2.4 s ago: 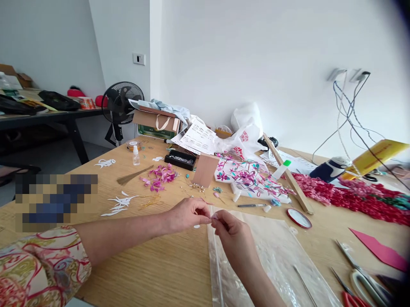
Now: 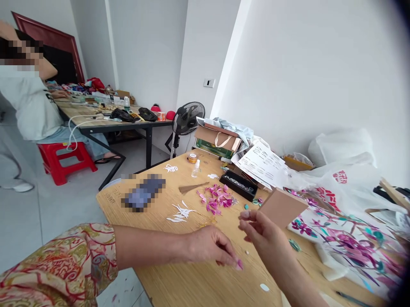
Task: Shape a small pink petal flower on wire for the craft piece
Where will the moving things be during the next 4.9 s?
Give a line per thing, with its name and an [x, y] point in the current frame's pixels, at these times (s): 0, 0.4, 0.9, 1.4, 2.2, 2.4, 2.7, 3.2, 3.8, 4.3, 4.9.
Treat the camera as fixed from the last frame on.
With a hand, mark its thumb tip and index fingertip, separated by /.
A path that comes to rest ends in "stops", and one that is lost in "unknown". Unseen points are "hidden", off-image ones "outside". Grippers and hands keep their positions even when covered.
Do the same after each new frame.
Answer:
small pink petal flower: [240, 264] [239, 252] [238, 239] [236, 226] [297, 260] [300, 263] [301, 265] [306, 269] [315, 279] [285, 269] [294, 274]
small clear spray bottle: [195, 169] [195, 169] [196, 169] [262, 214] [305, 300] [304, 300] [304, 303] outside outside outside outside
left hand: [243, 269]/[243, 266] [233, 274]/[236, 276] unknown
right hand: [240, 219]/[240, 219] [203, 173]/[204, 169] [194, 164]/[196, 163] [270, 226]/[280, 197] [296, 296]/[299, 259] [296, 297]/[297, 262] [296, 299]/[298, 263] outside/[313, 272] outside/[327, 279] outside/[295, 289] [321, 301]/[293, 272]

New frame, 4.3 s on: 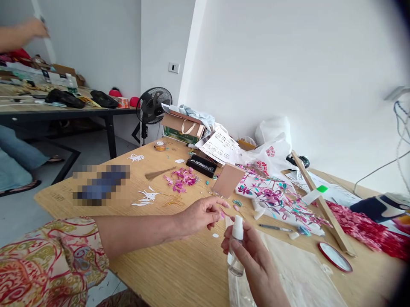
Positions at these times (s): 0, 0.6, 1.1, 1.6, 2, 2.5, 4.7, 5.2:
small pink petal flower: [222, 216] [226, 217] [227, 215] [231, 218] [232, 217] hidden hidden [183, 205]
small clear spray bottle: [236, 246] [240, 244] [236, 246] [235, 246] [236, 246] [238, 251] [166, 158] [164, 155]
left hand: [229, 216]/[232, 212] [228, 218]/[230, 220] [229, 219]/[231, 218] [236, 221]/[236, 221] [236, 221]/[236, 221] [238, 227]/[240, 226] unknown
right hand: [234, 237]/[227, 226] [239, 227]/[228, 217] [233, 238]/[236, 217] [232, 235]/[233, 219] [232, 237]/[234, 221] [233, 239]/[234, 224] [164, 153]/[166, 151] [171, 157]/[170, 156]

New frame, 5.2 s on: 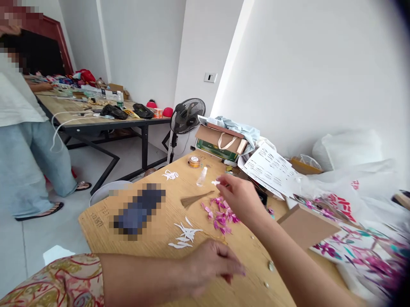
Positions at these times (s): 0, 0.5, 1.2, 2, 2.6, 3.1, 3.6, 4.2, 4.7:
small pink petal flower: [243, 273] outside outside outside [330, 295] [262, 228] [240, 230] [273, 269] outside
left hand: [249, 273]/[242, 275] outside/[323, 305] outside outside outside/[334, 304] [264, 235]/[259, 229] [245, 239]/[240, 235] [282, 279]/[274, 270] outside
right hand: [218, 187]/[216, 185] outside outside outside [339, 297]/[336, 303] [251, 268]/[247, 270] [234, 256]/[233, 259] [308, 297]/[296, 294] [320, 300]/[315, 306]

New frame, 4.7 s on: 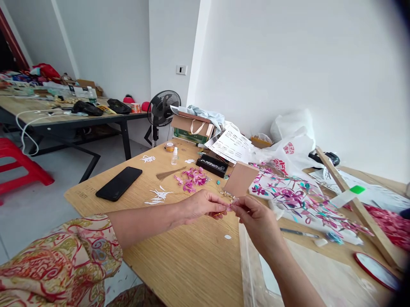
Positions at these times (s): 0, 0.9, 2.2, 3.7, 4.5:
small pink petal flower: [231, 206] [235, 211] [241, 218] stops
left hand: [232, 209]/[234, 211] [237, 214]/[238, 215] [241, 223]/[245, 221] [237, 221]/[237, 218] [241, 221]/[239, 218]
right hand: [232, 204]/[231, 210] [240, 214]/[237, 212] [246, 215]/[247, 222] [240, 214]/[239, 219] [241, 216]/[242, 224]

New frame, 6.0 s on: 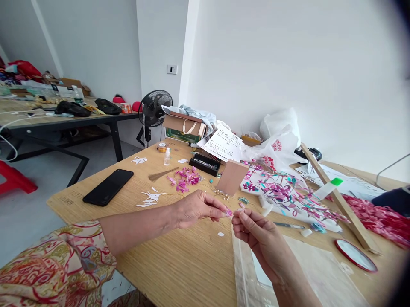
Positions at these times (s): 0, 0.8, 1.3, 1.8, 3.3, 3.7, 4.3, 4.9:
small pink petal flower: [229, 213] [232, 223] [233, 210] [233, 207] [257, 229] [256, 228] [253, 232] [255, 233]
white glue pen: [267, 210] [267, 210] [267, 210] [273, 207] [277, 255] [285, 257] [271, 231] [272, 230]
left hand: [227, 218]/[229, 214] [230, 225]/[232, 224] [234, 213]/[234, 213] [234, 210]/[235, 210] [261, 236]/[263, 232] [258, 235]/[259, 232] [256, 240]/[259, 238] [256, 237]/[258, 237]
right hand: [238, 214]/[236, 217] [243, 217]/[239, 226] [265, 210]/[269, 214] [264, 209]/[264, 214] [267, 257]/[264, 243] [276, 259]/[277, 246] [258, 231]/[258, 215] [260, 229]/[262, 215]

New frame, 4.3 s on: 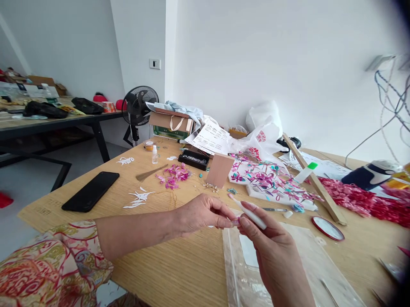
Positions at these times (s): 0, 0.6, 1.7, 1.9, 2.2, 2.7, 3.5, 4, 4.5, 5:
small pink petal flower: [237, 220] [238, 220] [239, 221] [239, 220] [232, 212] [234, 213] [233, 215] stops
white glue pen: [252, 217] [253, 216] [254, 216] [254, 215] [266, 225] [257, 233] [256, 233] [256, 237] stops
left hand: [239, 227]/[242, 225] [238, 224]/[241, 224] [239, 226]/[239, 222] [238, 226]/[239, 222] [235, 216]/[235, 216] [238, 217]/[237, 215] [237, 219]/[235, 218] stops
right hand: [241, 218]/[242, 204] [243, 216]/[245, 203] [245, 217]/[244, 203] [244, 217]/[244, 202] [264, 226]/[257, 215] [249, 234]/[251, 226] [254, 233]/[253, 226] [254, 239]/[250, 232] stops

